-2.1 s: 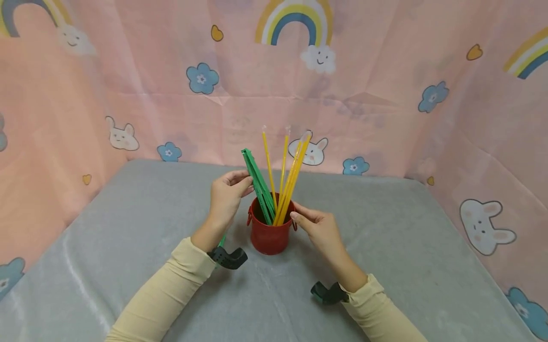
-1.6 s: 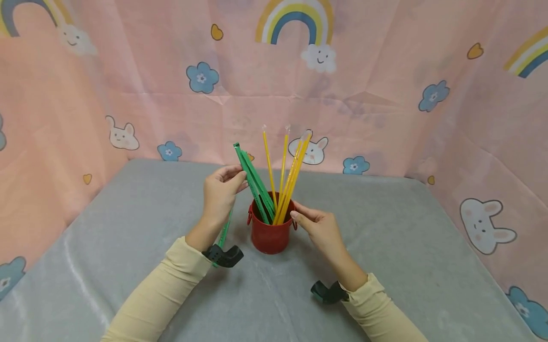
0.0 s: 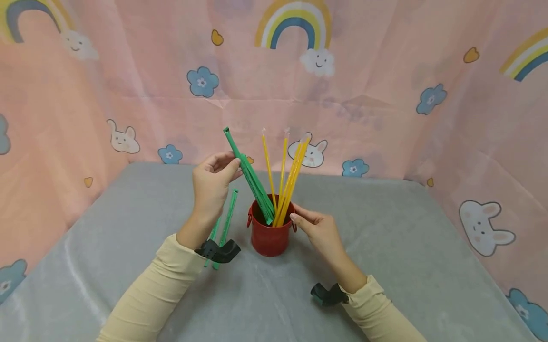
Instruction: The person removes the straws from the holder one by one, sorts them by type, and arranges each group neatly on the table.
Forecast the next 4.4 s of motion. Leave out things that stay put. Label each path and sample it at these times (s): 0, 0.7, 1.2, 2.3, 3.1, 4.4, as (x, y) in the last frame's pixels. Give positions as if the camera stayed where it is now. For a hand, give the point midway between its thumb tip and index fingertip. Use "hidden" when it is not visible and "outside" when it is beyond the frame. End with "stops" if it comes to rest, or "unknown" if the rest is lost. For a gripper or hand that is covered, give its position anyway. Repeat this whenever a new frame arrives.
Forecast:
green wrapped straw: (247, 176) (242, 172) (236, 168) (215, 155) (205, 163) (209, 207)
left hand: (247, 157) (239, 154) (234, 150) (213, 134) (210, 140) (224, 178)

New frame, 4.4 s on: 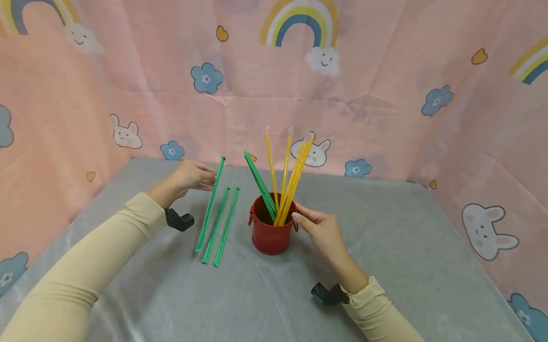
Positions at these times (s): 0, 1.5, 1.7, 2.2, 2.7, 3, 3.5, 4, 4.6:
green wrapped straw: (211, 204) (206, 219) (204, 220) (206, 223) stops
left hand: (226, 175) (223, 192) (222, 193) (223, 197) (223, 200) (222, 200) (220, 199) (225, 189) (234, 180)

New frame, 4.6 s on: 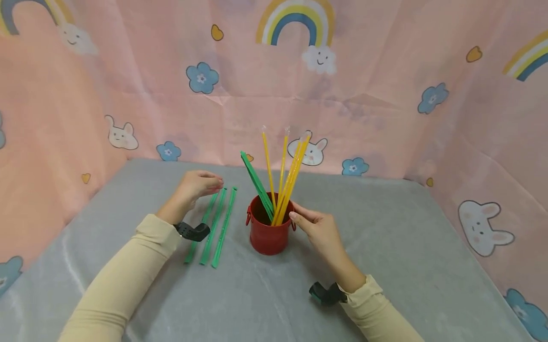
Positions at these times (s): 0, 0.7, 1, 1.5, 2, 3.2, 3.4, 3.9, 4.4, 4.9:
green wrapped straw: (257, 187) (257, 187) (257, 187) (257, 187) (257, 187) (260, 186) (258, 187) (254, 183) (249, 182) (243, 178)
left hand: (231, 180) (244, 178) (249, 178) (258, 178) (262, 179) (266, 178) (264, 178) (258, 174) (252, 169) (243, 164)

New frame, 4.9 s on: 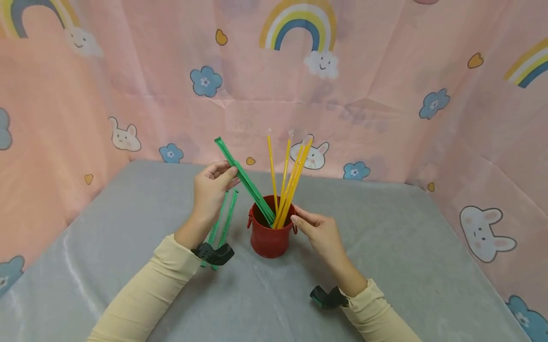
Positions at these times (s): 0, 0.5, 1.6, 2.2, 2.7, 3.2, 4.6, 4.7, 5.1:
green wrapped straw: (245, 181) (234, 173) (219, 158) (223, 158) (216, 162) (203, 166) (193, 203) (192, 206) (190, 213)
left hand: (245, 166) (235, 156) (218, 141) (223, 136) (221, 139) (212, 141) (212, 176) (212, 178) (212, 188)

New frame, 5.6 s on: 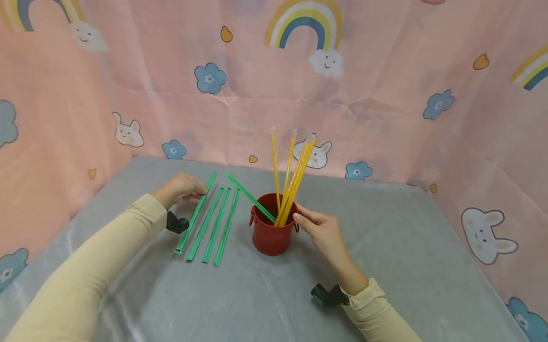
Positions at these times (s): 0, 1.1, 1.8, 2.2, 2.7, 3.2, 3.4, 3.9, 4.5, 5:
green wrapped straw: (251, 198) (251, 198) (251, 198) (251, 198) (251, 198) (251, 198) (251, 197) (249, 195) (243, 183) (233, 173)
left hand: (216, 192) (215, 199) (220, 184) (237, 185) (244, 188) (254, 191) (256, 192) (255, 187) (246, 173) (234, 161)

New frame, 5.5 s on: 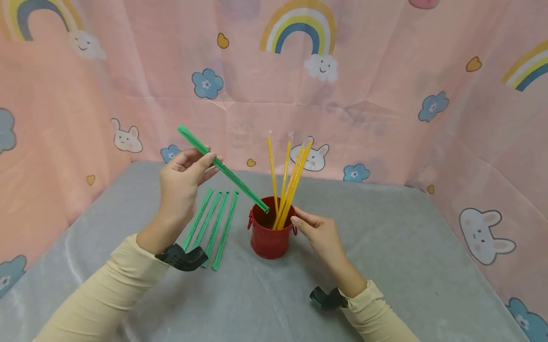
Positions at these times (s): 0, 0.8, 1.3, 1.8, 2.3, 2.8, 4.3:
green wrapped straw: (223, 169) (208, 160) (205, 155) (201, 159) (203, 172) (198, 192) (184, 218)
left hand: (223, 152) (205, 143) (204, 139) (207, 137) (216, 149) (218, 165) (206, 195)

